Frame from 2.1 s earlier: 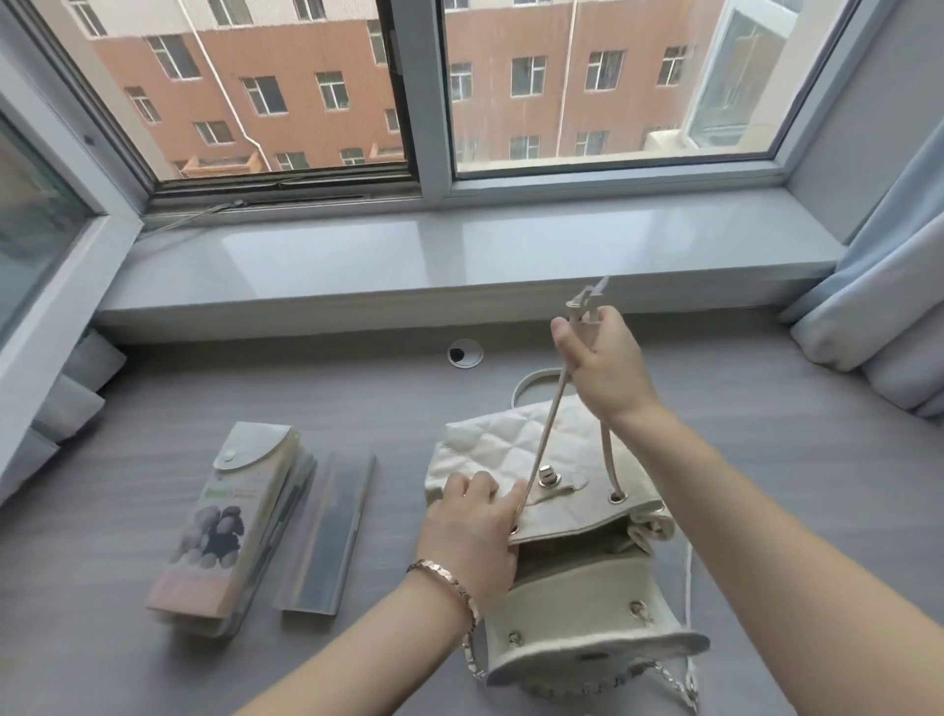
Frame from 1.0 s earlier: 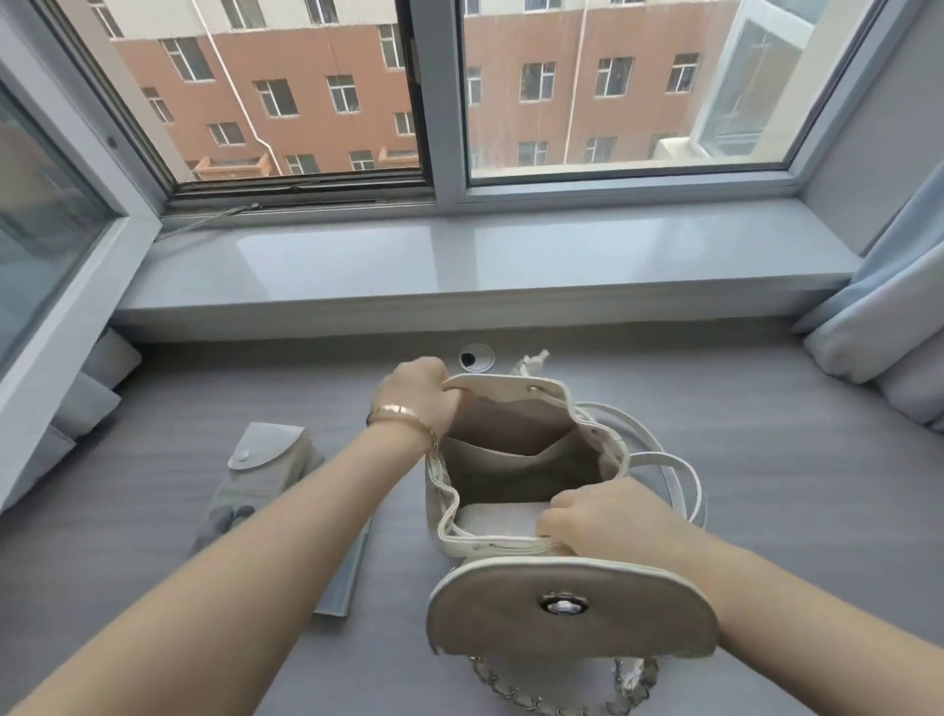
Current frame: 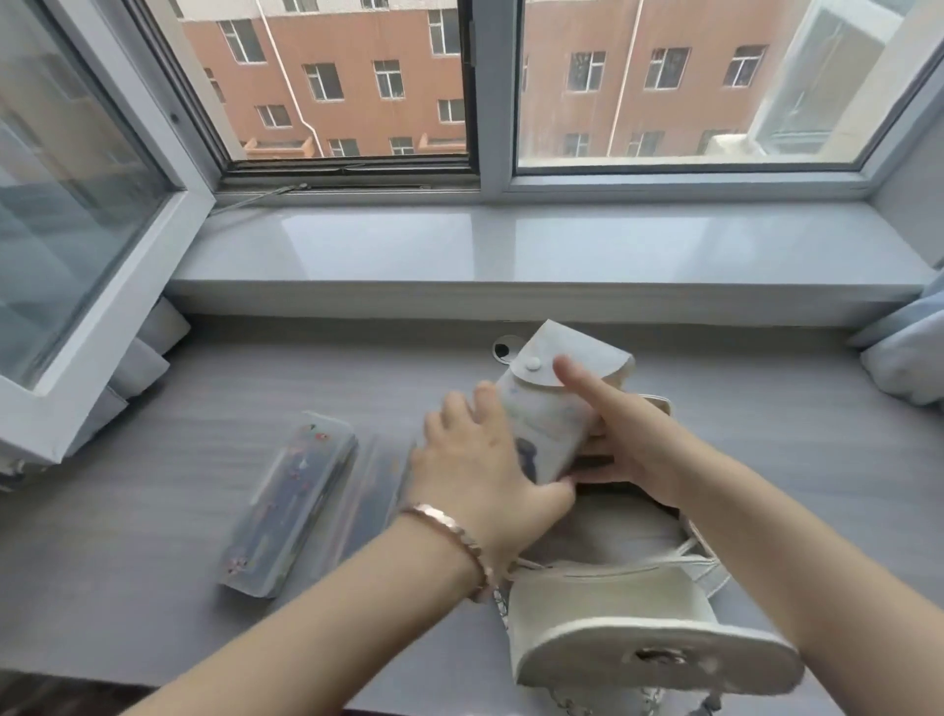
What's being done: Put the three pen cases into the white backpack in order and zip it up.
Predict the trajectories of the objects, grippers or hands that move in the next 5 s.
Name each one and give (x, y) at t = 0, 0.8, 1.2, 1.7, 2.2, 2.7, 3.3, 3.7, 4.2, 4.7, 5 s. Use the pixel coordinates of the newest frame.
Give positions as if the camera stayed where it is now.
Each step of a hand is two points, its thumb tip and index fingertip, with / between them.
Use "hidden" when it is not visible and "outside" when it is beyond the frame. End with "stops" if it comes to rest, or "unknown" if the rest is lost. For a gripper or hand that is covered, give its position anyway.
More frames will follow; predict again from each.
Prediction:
white quilted backpack: (612, 546) (619, 548) (627, 542) (608, 547) (603, 546) (596, 544) (617, 580) (611, 563) (606, 558) (602, 528) (589, 535)
white printed pen case with snap flap: (534, 421) (578, 500) (638, 495) (595, 504) (577, 512) (574, 532) stops
translucent pen case with colorful decorations: (289, 502) (289, 502) (289, 502) (289, 502) (289, 502) (294, 492) (569, 424) (650, 416) (590, 506) (571, 468) (561, 490)
left hand: (570, 470)/(490, 389) (517, 473)/(561, 422) (497, 474)/(575, 421) (489, 480)/(549, 414) (502, 477)/(564, 418) (307, 534)/(245, 479) (602, 456)/(516, 358) (511, 484)/(515, 492) (513, 505)/(553, 437) (473, 478)/(527, 422) (457, 480)/(522, 421)
right hand: (553, 364)/(528, 401) (583, 497)/(580, 478) (544, 481)/(535, 421) (546, 508)/(522, 456) (547, 517)/(578, 487) (561, 449)/(559, 461) (568, 374)/(537, 409) (595, 453)/(625, 398) (635, 553)/(608, 475) (594, 461)/(581, 422) (570, 495)/(555, 454)

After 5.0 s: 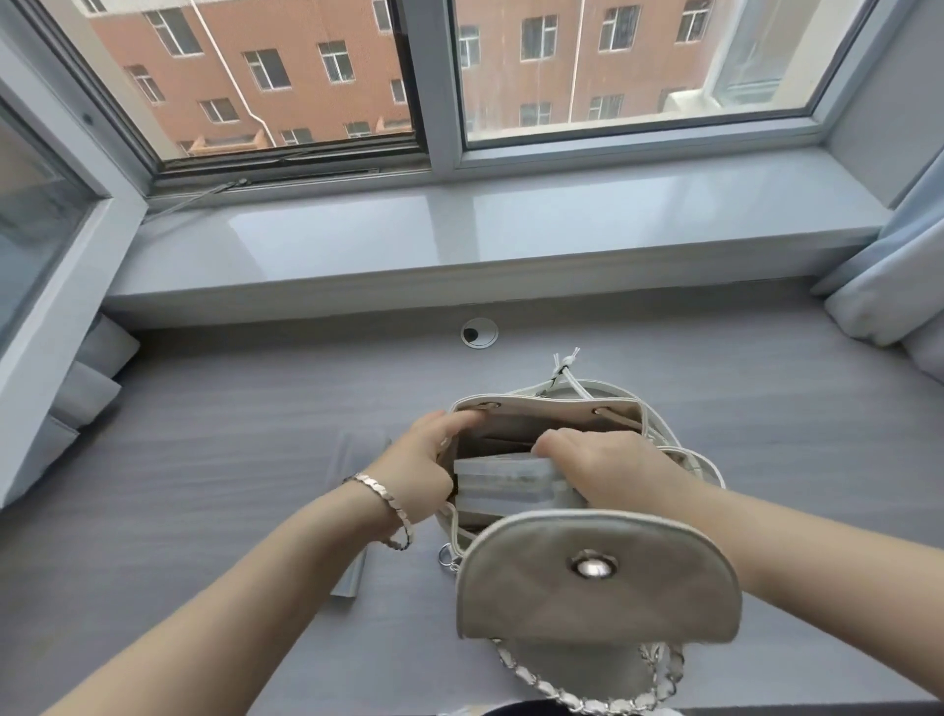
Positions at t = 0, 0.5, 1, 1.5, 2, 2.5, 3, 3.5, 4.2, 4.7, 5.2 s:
white quilted backpack: (568, 517) (592, 524) (586, 532) (581, 535) (576, 526) (593, 538) (590, 529) (588, 553) (588, 553) (581, 556) (586, 542)
translucent pen case with colorful decorations: (524, 481) (610, 475) (601, 469) (538, 475) (571, 503) (571, 503) hidden hidden hidden hidden hidden
slim frosted pen case: (351, 509) (351, 509) (351, 509) (351, 509) (352, 497) (538, 428) (609, 498) (557, 500) (555, 514) (544, 501) (576, 498)
left hand: (428, 477)/(491, 408) (468, 499)/(515, 423) (468, 502)/(510, 422) (462, 497)/(521, 432) (386, 504)/(325, 470) (491, 497)/(498, 383) (572, 501)/(581, 503) (537, 518)/(516, 473) (541, 552)/(521, 438) (495, 551)/(502, 531) (467, 459)/(470, 477)
right hand: (544, 479)/(527, 438) (523, 535)/(498, 463) (492, 487)/(479, 449) (552, 480)/(558, 444) (596, 449)/(575, 440) (652, 445)/(652, 428) (658, 427)/(652, 436) (564, 563)/(550, 470) (574, 568)/(547, 482) (535, 586)/(530, 489) (612, 448)/(617, 450)

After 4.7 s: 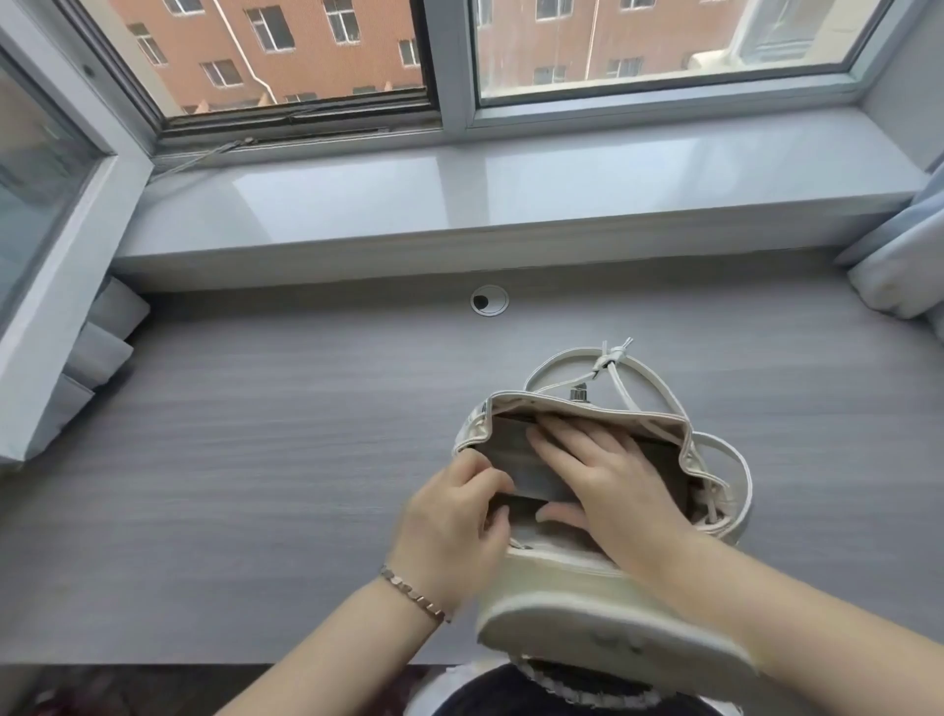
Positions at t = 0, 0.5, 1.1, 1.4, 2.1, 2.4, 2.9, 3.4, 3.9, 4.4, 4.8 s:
white quilted backpack: (590, 517) (594, 504) (554, 447) (559, 449) (577, 455) (577, 457) (604, 450) (591, 441) (582, 447) (578, 451) (582, 462)
slim frosted pen case: (553, 465) (585, 462) hidden hidden hidden hidden hidden hidden hidden hidden hidden
left hand: (504, 510)/(511, 490) (478, 421)/(480, 439) (463, 506)/(482, 433) (523, 528)/(492, 446) (538, 516)/(651, 474) (561, 510)/(639, 489) (601, 436)/(619, 410) (648, 500)/(593, 492) (645, 481)/(617, 488) (656, 485)/(600, 486) (592, 436)/(550, 437)
right hand: (542, 545)/(539, 452) (624, 413)/(629, 415) (619, 489)/(584, 437) (562, 452)/(548, 469) (554, 504)/(622, 561) (578, 479)/(643, 530) (586, 527)/(593, 502) (574, 483)/(571, 488) (579, 500)/(559, 451) (595, 496)/(593, 507) (606, 511)/(615, 498)

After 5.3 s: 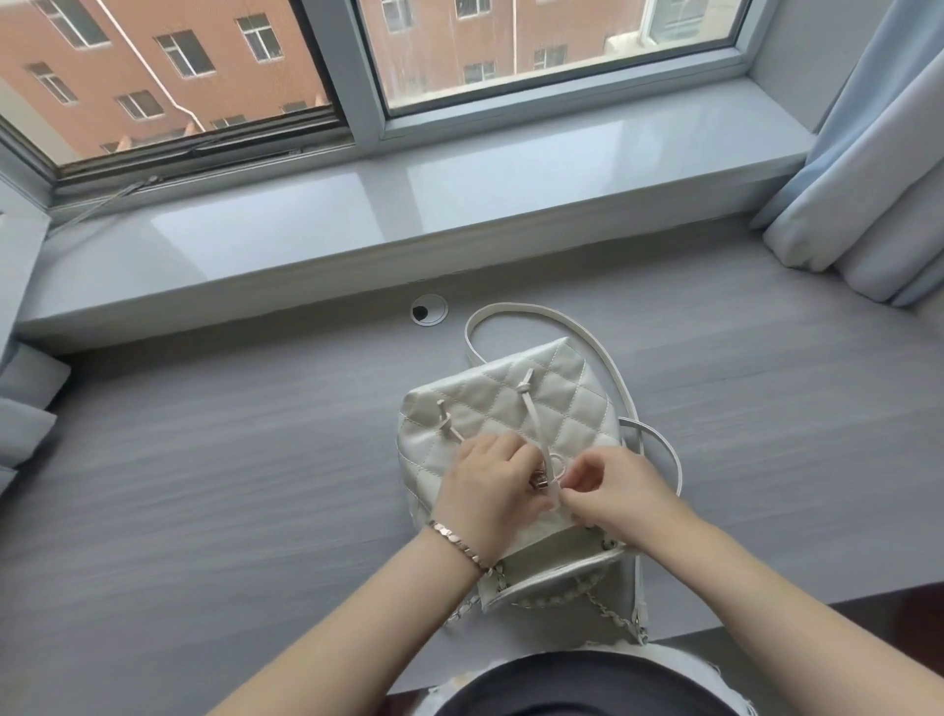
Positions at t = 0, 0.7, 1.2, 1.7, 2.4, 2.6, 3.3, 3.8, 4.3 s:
white quilted backpack: (516, 461) (510, 455) (518, 458) (515, 450) (516, 449) (516, 450) (521, 458) (645, 374) (743, 350)
left hand: (551, 515)/(527, 487) (544, 470)/(540, 469) (554, 502)/(544, 456) (537, 450)/(533, 437) (532, 444)/(530, 439) (533, 445)/(530, 438) (496, 465)/(406, 415) (645, 411)/(539, 362) (738, 355)/(648, 349)
right hand: (562, 490)/(560, 493) (531, 481)/(551, 475) (536, 490)/(535, 486) (541, 454)/(542, 437) (533, 472)/(539, 485) (532, 459)/(543, 470) (615, 424)/(634, 409) (716, 331)/(722, 320) (823, 319)/(837, 317)

